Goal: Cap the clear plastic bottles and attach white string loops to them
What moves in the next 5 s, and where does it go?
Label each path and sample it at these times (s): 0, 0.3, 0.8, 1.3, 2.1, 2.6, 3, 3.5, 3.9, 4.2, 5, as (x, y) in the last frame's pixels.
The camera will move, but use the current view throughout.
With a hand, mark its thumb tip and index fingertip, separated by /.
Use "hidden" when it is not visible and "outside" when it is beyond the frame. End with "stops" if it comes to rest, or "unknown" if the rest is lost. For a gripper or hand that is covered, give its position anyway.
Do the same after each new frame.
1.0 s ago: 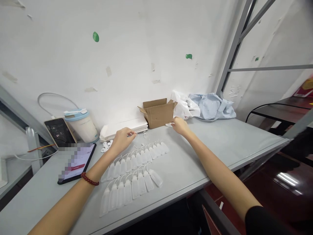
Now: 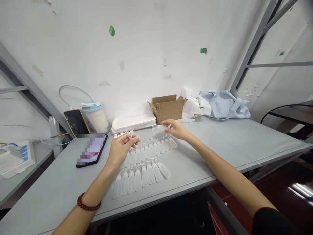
clear plastic dropper bottle: (159, 129) (149, 139) (151, 138) (150, 135) (170, 166) (167, 170) stops
clear nozzle tip with loop: (137, 138) (143, 137) (147, 136) (147, 132) hidden hidden hidden hidden (164, 161) stops
clear nozzle tip with loop: hidden hidden hidden hidden hidden hidden hidden hidden hidden (150, 137) (136, 126)
left hand: (139, 137)/(139, 139) (146, 135)/(146, 137) (149, 138)/(148, 140) (150, 138)/(148, 134) (173, 174)/(172, 162) (170, 177)/(171, 166) (169, 177)/(171, 165) (170, 178)/(170, 166) (153, 142)/(153, 141) (148, 137)/(150, 137) (137, 126)/(136, 125)
right hand: (164, 130)/(161, 126) (149, 145)/(146, 141) (150, 142)/(146, 137) (150, 137)/(146, 135) (169, 145)/(167, 146) (167, 143)/(166, 144) (166, 142)/(166, 144) (166, 140)/(166, 142) (169, 133)/(169, 135) (180, 124)/(177, 123) (184, 124)/(180, 120)

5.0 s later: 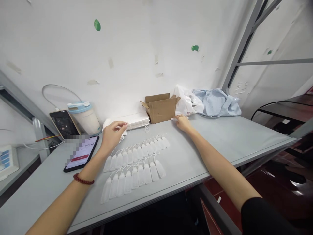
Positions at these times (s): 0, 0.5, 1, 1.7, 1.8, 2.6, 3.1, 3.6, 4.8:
clear plastic dropper bottle: (175, 119) (168, 118) (142, 135) (142, 137) (142, 137) (143, 137) (145, 138) (160, 153) (164, 166)
clear nozzle tip with loop: (127, 126) (124, 131) (136, 134) (137, 136) (138, 136) (138, 137) (142, 135) (157, 145) (160, 158)
left hand: (128, 126)/(128, 126) (126, 130)/(122, 129) (136, 134)/(136, 133) (139, 137)/(140, 137) (140, 138)/(140, 137) (141, 139)/(140, 139) (147, 145)/(146, 134) (164, 160)/(162, 146) (149, 138)/(150, 140)
right hand: (178, 122)/(173, 118) (167, 119)/(165, 115) (143, 138)/(138, 133) (143, 140)/(139, 135) (143, 140)/(139, 136) (141, 140)/(137, 135) (141, 135)/(138, 138) (161, 150)/(164, 152) (172, 122)/(172, 123)

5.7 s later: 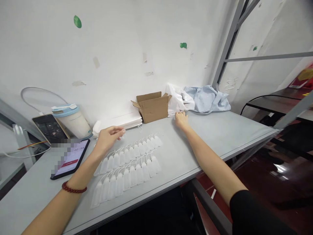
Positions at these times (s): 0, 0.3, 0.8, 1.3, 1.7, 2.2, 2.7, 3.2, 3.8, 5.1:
clear plastic dropper bottle: hidden (165, 119) (141, 128) (136, 135) (136, 135) (135, 137) (134, 139) (135, 138) (138, 140) hidden
clear nozzle tip with loop: (123, 131) (120, 136) (129, 139) (128, 135) (130, 136) (132, 138) (131, 137) (131, 138) hidden hidden
left hand: (126, 130)/(124, 130) (123, 135)/(119, 134) (132, 137)/(130, 138) (128, 134)/(128, 134) (130, 136)/(130, 135) (131, 137)/(133, 138) (132, 137)/(135, 137) (133, 138)/(136, 139) (139, 146)/(140, 134) (160, 153)/(157, 148)
right hand: (179, 120)/(175, 116) (168, 120)/(164, 116) (139, 131)/(141, 128) (135, 136)/(138, 134) (136, 134)/(138, 132) (134, 136)/(140, 135) (132, 141)/(138, 136) (132, 143)/(134, 135) (134, 138)/(131, 137) (158, 124)/(162, 128)

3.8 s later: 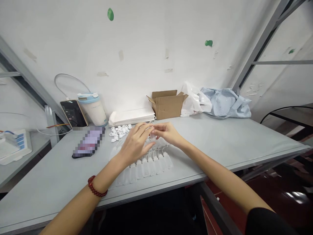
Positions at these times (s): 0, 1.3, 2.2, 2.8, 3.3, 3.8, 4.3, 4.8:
clear plastic dropper bottle: (153, 134) hidden (172, 159) stops
clear plastic dropper bottle: hidden hidden hidden (183, 116) (159, 119) (141, 126) (137, 128) (139, 127)
clear nozzle tip with loop: hidden hidden (152, 123) (128, 126) (132, 125) (132, 124) (130, 126) (135, 126)
left hand: (153, 140)/(156, 129) (173, 150)/(169, 145) (151, 125)/(153, 126) (131, 127)/(130, 127) (132, 126)/(133, 125) (131, 124)/(132, 122) (131, 125)/(132, 124) (133, 126)/(136, 126)
right hand: (150, 132)/(146, 130) (172, 121)/(176, 126) (183, 119)/(181, 115) (187, 120)/(184, 116) (160, 120)/(157, 119) (143, 128)/(139, 124) (140, 130)/(136, 126) (141, 129)/(136, 126)

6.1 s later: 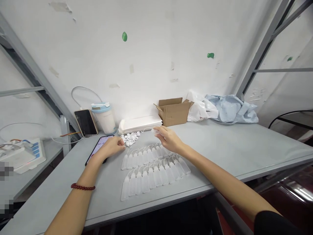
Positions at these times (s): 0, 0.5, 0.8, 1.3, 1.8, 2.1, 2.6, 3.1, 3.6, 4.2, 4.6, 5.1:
clear plastic dropper bottle: (156, 131) (155, 133) (150, 140) (150, 140) (151, 142) (149, 143) (149, 142) (151, 143) (151, 146) (151, 144) (150, 142) (150, 142)
clear nozzle tip with loop: (151, 130) (152, 131) (147, 138) (147, 138) hidden hidden hidden hidden hidden hidden hidden hidden
small white cap: (123, 144) (137, 141) (144, 139) (144, 139) (146, 141) (145, 143) (145, 141) (146, 143) (148, 145) (147, 143) (146, 142) (145, 140)
left hand: (124, 148)/(123, 148) (137, 145)/(138, 144) (145, 138)/(146, 137) (147, 139)/(144, 136) (148, 142)/(144, 137) (147, 140)/(147, 148) (147, 137)/(147, 147) (148, 140)/(147, 147) (151, 142)/(149, 147) (151, 142)/(149, 145) (150, 138)/(146, 149) (149, 138)/(145, 149)
right hand: (156, 135)/(152, 130) (156, 136)/(151, 131) (151, 143)/(146, 137) (152, 143)/(147, 138) (151, 140)/(152, 129) (151, 143)/(150, 130) (151, 141)/(150, 131) (150, 142)/(148, 132) (150, 143)/(147, 138) (151, 139)/(155, 147) (149, 144)/(149, 140) (150, 143)/(150, 142)

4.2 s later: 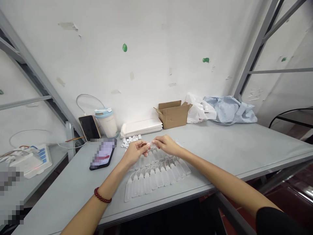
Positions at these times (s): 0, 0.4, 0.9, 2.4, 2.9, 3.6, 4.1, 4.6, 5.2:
clear plastic dropper bottle: (153, 146) (151, 144) (151, 144) (156, 144) (171, 128) (173, 128) stops
clear plastic dropper bottle: hidden hidden hidden hidden (180, 147) (180, 147) (182, 146) (168, 135) (153, 146)
small white cap: (149, 145) (147, 145) (147, 143) (152, 145) (128, 146) hidden hidden hidden hidden
small white cap: hidden hidden hidden hidden hidden (129, 143) (136, 140) (144, 143) (147, 138)
left hand: (152, 144)/(150, 147) (151, 140)/(148, 151) (150, 140)/(146, 151) (153, 144)/(150, 152) (126, 150)/(131, 147) (128, 144)/(129, 143) (136, 142)/(137, 139) (146, 143)/(146, 143) (149, 140)/(151, 139)
right hand: (152, 141)/(156, 149) (150, 146)/(150, 142) (151, 145)/(151, 144) (154, 135)/(160, 146) (172, 127)/(172, 130) (177, 133)/(179, 134) (182, 148)/(186, 147) (167, 139)/(170, 140) (153, 147)/(151, 151)

